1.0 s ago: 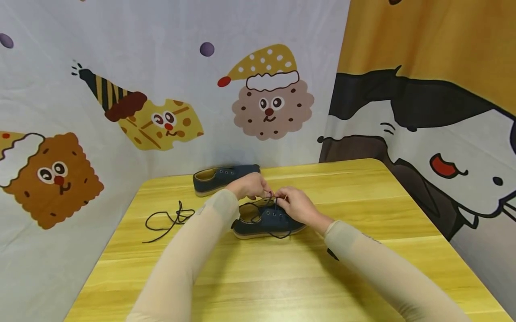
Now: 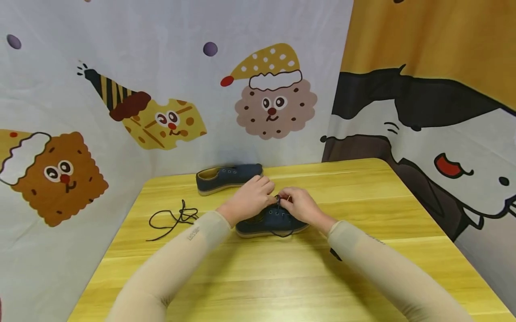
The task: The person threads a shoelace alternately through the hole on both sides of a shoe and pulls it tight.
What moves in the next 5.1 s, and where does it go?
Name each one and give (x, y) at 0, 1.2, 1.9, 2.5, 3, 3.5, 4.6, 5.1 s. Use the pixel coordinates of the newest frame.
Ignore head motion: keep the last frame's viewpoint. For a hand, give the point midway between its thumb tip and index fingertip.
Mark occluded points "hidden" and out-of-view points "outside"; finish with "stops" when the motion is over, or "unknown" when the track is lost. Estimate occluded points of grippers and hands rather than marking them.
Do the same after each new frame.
black shoelace: (277, 200) (237, 206) (236, 209) (243, 194) (239, 205) (264, 205) (270, 205) (270, 205)
left hand: (275, 201) (174, 215) (162, 242) (155, 176) (230, 180) (263, 205) (270, 207) (270, 209)
right hand: (279, 202) (281, 197) (280, 200) (279, 194) (273, 212) stops

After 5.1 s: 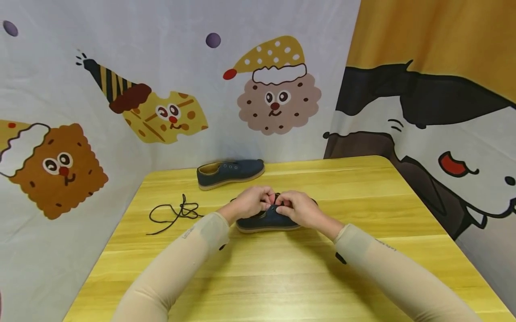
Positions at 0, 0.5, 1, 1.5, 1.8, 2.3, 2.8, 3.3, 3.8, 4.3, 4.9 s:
navy blue shoe: (272, 220) (277, 221) (269, 206) (272, 216) (273, 217) (272, 215) (272, 217) (272, 217) (273, 216) (275, 217) (277, 217)
black shoelace: (273, 201) (273, 205) (252, 199) (260, 209) (260, 209) (260, 209) (240, 222) (247, 234) (239, 207) (249, 197) (268, 198)
left hand: (273, 205) (278, 215) (291, 227) (319, 251) (307, 244) (277, 236) (215, 249) (193, 216) (206, 208) (206, 158) (267, 206)
right hand: (278, 211) (277, 210) (279, 208) (277, 209) (277, 209) (277, 209) (277, 209) (277, 209) (277, 209) (274, 197) (273, 195)

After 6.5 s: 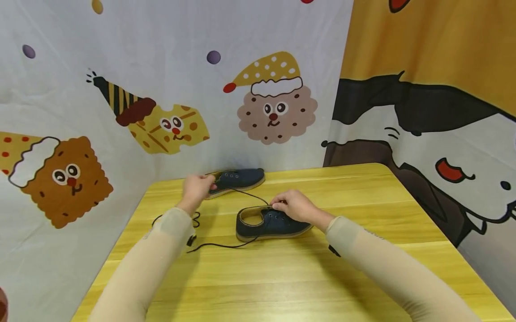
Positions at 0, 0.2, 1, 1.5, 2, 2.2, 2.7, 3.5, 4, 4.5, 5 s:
navy blue shoe: (273, 224) (273, 225) (272, 225) (272, 224) (275, 222) (275, 223) (275, 222) (305, 182) stops
navy blue shoe: (231, 181) (231, 181) (231, 181) (231, 181) (231, 181) (231, 181) (231, 181) (231, 181) (226, 182) (226, 184) (219, 203)
black shoelace: hidden (252, 203) (261, 205) (261, 205) (261, 205) (261, 205) (261, 205) (292, 187) stops
right hand: (272, 207) (273, 207) (273, 207) (276, 205) (310, 207) (314, 213) (313, 219) (319, 220) stops

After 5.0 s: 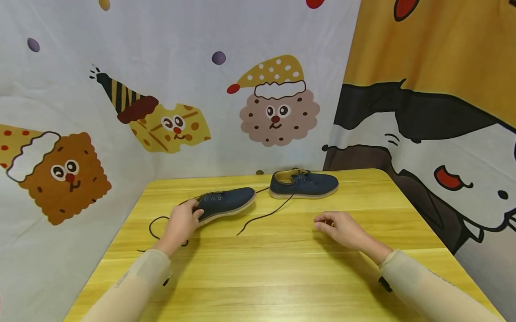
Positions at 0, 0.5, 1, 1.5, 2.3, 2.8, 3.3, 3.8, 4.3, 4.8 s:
navy blue shoe: (219, 204) (245, 219) (283, 231) (286, 227) (280, 226) (282, 227) (283, 227) (285, 227) (287, 227) (293, 228)
black shoelace: (156, 227) (156, 227) (156, 227) (156, 227) (156, 227) (180, 232) (177, 228) (196, 230) (242, 209) (252, 214)
left hand: (203, 212) (230, 224) (272, 239) (269, 227) unknown
right hand: (317, 225) (318, 225) (320, 223) (293, 230) (292, 229) (293, 229) (293, 230) (298, 231) stops

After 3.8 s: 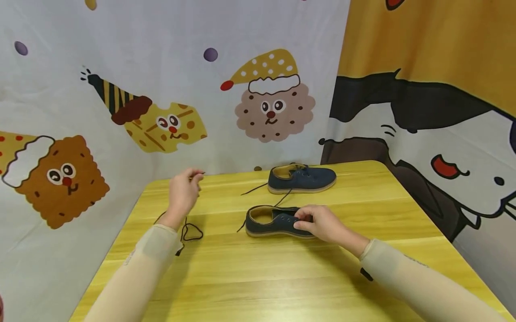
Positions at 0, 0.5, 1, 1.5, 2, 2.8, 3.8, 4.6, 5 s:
black shoelace: (186, 228) (235, 206) (246, 211) (248, 211) (247, 212) (246, 207) (290, 215) (271, 197) (264, 200)
left hand: (204, 175) (279, 197) (287, 220) (293, 229) (297, 224) (285, 215) (296, 219) (206, 135) (207, 138)

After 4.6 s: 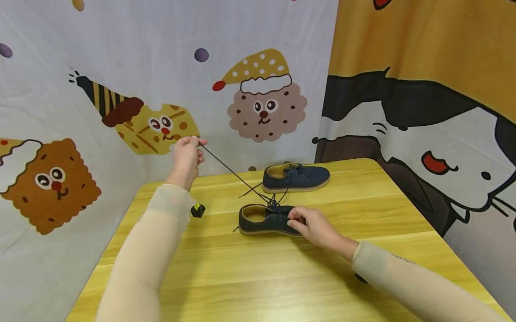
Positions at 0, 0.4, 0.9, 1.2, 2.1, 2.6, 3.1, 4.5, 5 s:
black shoelace: (262, 197) (256, 200) (268, 202) (258, 203) (254, 184) (255, 182) (271, 198) (238, 206) (256, 203)
left hand: (198, 136) (200, 138) (270, 172) (247, 149) (210, 121) (209, 116) (261, 193) (178, 190) (254, 187)
right hand: (290, 224) (290, 221) (289, 213) (286, 212) (279, 214) (281, 219) (281, 220) stops

